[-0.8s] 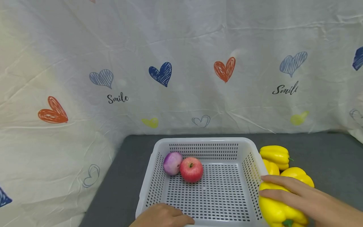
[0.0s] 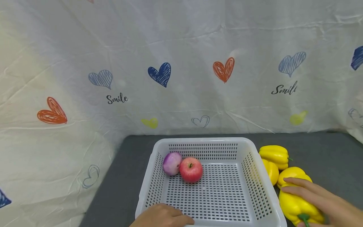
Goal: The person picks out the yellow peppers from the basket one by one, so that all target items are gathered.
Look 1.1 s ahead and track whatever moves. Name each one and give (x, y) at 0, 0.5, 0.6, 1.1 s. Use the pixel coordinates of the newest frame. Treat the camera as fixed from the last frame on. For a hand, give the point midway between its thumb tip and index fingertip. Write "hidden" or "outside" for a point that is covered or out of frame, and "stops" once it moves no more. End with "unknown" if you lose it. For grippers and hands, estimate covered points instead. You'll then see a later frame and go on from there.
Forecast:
yellow bell pepper: (300, 206) (294, 201) (291, 202) hidden
right hand: (286, 206) (278, 204) (276, 204) unknown

